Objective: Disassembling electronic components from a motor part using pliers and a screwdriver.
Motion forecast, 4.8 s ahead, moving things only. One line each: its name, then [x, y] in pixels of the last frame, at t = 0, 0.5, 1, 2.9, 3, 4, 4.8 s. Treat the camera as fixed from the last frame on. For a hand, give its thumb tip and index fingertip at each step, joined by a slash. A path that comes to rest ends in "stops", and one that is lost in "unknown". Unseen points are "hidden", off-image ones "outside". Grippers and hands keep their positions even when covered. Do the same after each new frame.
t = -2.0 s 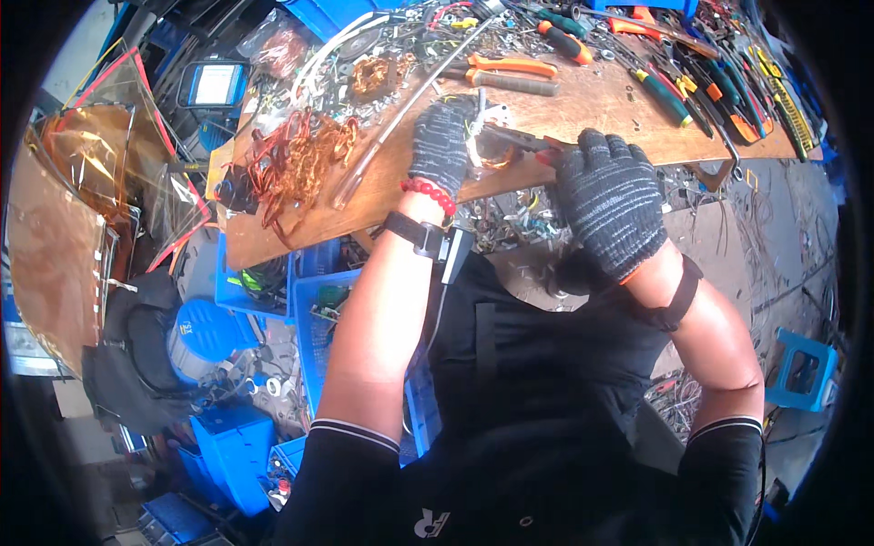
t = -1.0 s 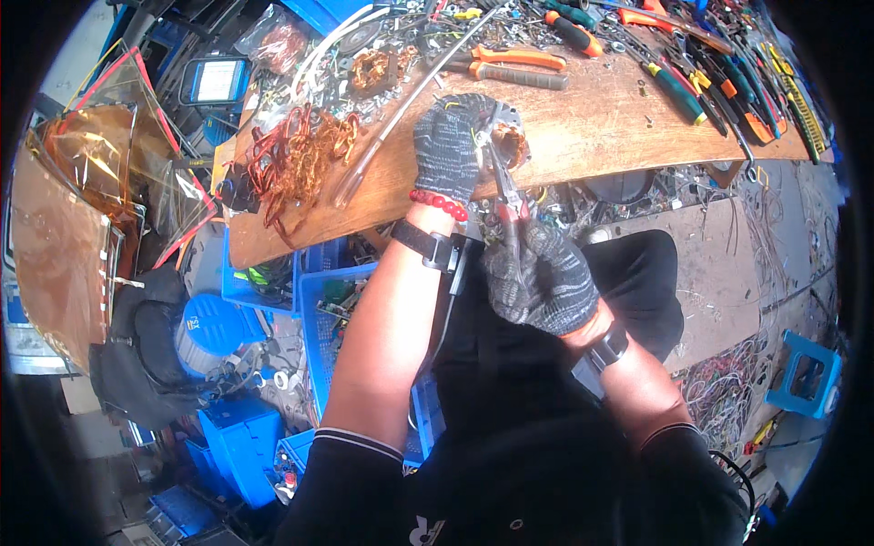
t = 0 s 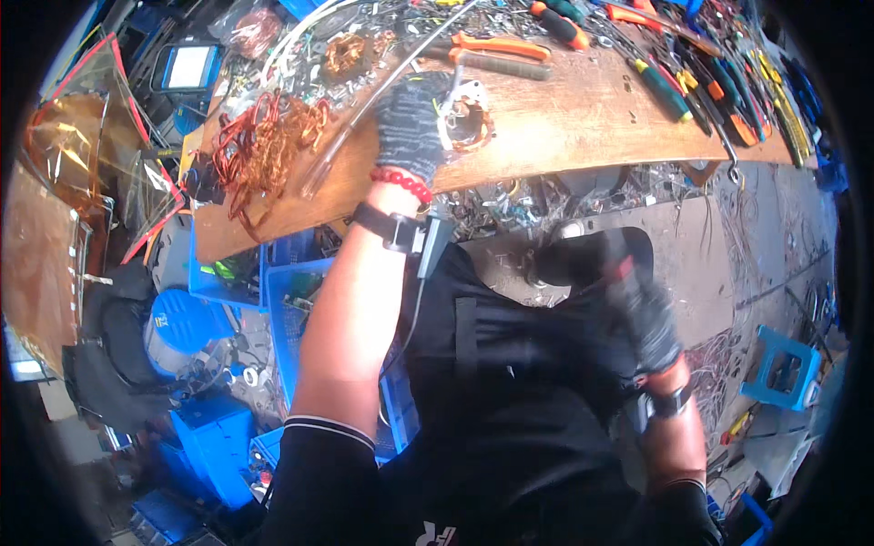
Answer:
motor stator with copper windings: [467, 120] [453, 118] [461, 119] [441, 126] [438, 125] [466, 135] [460, 139]
red and black needle-nose pliers: [619, 266] [557, 209] [485, 181] [673, 218] [669, 222] [509, 196] [481, 231]
left hand: [457, 124]/[446, 86] [422, 81]/[436, 74] [435, 97]/[438, 85] [406, 100]/[402, 80] [403, 96]/[403, 83] [469, 142]/[454, 105] [471, 162]/[467, 119]
right hand: [613, 289]/[605, 283] [567, 248]/[552, 242] [502, 241]/[489, 221] [658, 246]/[649, 242] [654, 249]/[644, 245] [511, 252]/[507, 239] [488, 272]/[489, 266]

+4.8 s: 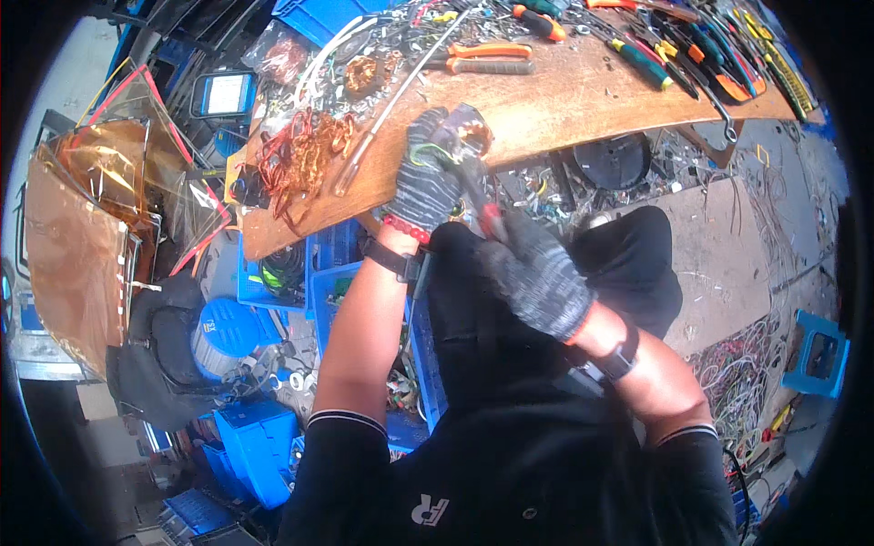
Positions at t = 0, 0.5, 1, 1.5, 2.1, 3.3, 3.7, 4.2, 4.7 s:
motor stator with copper windings: [466, 134] [462, 137] [465, 135] [467, 142] [455, 139] [443, 141] [453, 136] [458, 135] [459, 140]
red and black needle-nose pliers: [485, 207] [481, 217] [491, 208] [504, 222] [496, 210] [490, 217] [480, 174] [478, 170] [481, 186]
left hand: [479, 153]/[469, 116] [473, 158]/[448, 117] [486, 169]/[447, 116] [478, 171]/[443, 117] [454, 153]/[434, 117] [424, 152]/[409, 117] [436, 143]/[422, 111] [462, 154]/[427, 105] [458, 151]/[442, 118]
right hand: [493, 242]/[496, 239] [477, 263]/[475, 251] [496, 251]/[492, 248] [505, 267]/[508, 252] [502, 251]/[491, 231] [503, 249]/[485, 245] [487, 202]/[473, 208] [481, 210]/[469, 191] [491, 218]/[485, 227]

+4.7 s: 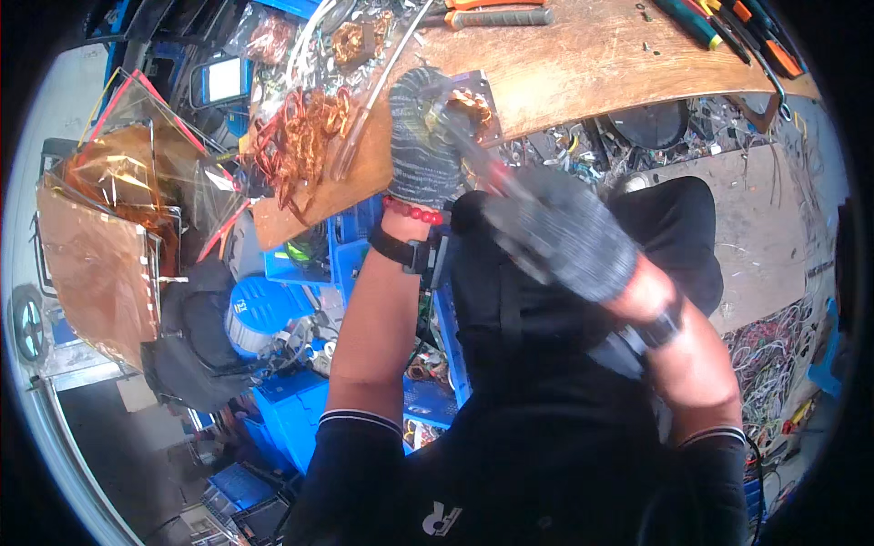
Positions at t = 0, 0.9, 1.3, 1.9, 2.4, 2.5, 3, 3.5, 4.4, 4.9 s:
motor stator with copper windings: [467, 109] [466, 104] [513, 113] [498, 93] [497, 95] [490, 97] [510, 95] [512, 95] [494, 103] [512, 99]
red and black needle-nose pliers: [492, 171] [522, 165] [596, 205] [560, 135] [541, 105] [534, 97] [538, 120] hidden [631, 24] [631, 24]
left hand: [467, 122]/[444, 85] [500, 118]/[468, 79] [544, 140]/[500, 81] [531, 104]/[503, 67] [531, 105]/[514, 66] [535, 107]/[517, 66] [544, 111]/[520, 70] [525, 90]/[500, 61] [509, 88]/[496, 52] [497, 78]/[494, 51]
right hand: [505, 211]/[499, 220] [540, 224]/[543, 222] [599, 248]/[596, 234] [570, 179]/[556, 155] [555, 155]/[551, 141] [549, 150]/[543, 135] [559, 168]/[552, 156] unknown

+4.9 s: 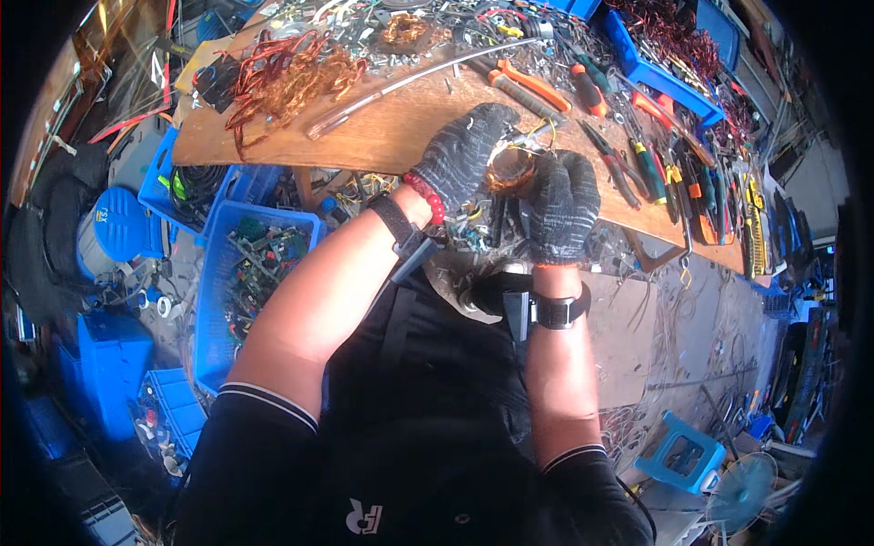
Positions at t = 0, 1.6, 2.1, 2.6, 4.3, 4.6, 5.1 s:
left hand: [498, 140]/[510, 120] [488, 164]/[505, 124] [490, 119]/[495, 108] [264, 92]/[338, 43] [338, 137]/[444, 95] [283, 118]/[351, 62] [305, 120]/[412, 73]
right hand: [539, 174]/[543, 160] [516, 183]/[525, 172] [520, 214]/[524, 203] [434, 258]/[439, 246] [444, 269]/[442, 243] [485, 288]/[485, 271] [445, 259]/[435, 238]

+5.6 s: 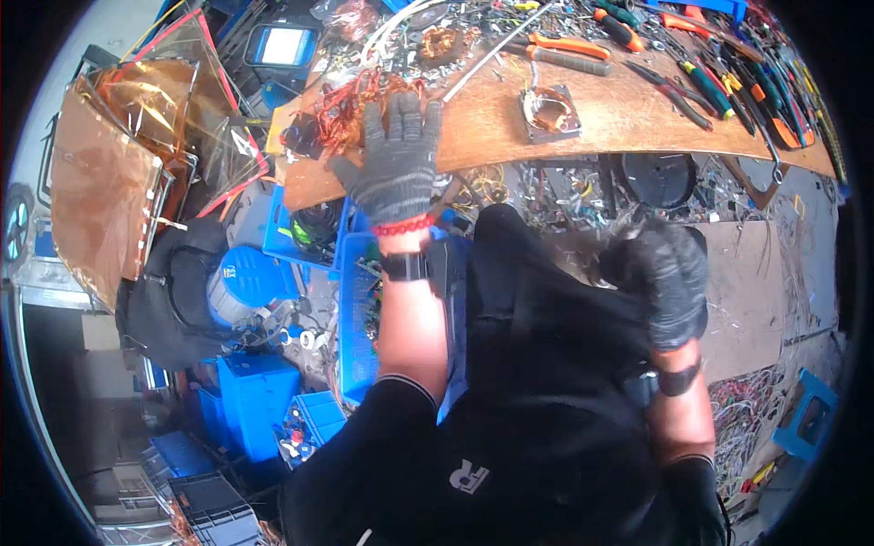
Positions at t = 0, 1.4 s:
left hand: [325, 160]/[377, 97] [395, 142]/[476, 80]
right hand: [627, 252]/[624, 225] [576, 199]/[578, 169]

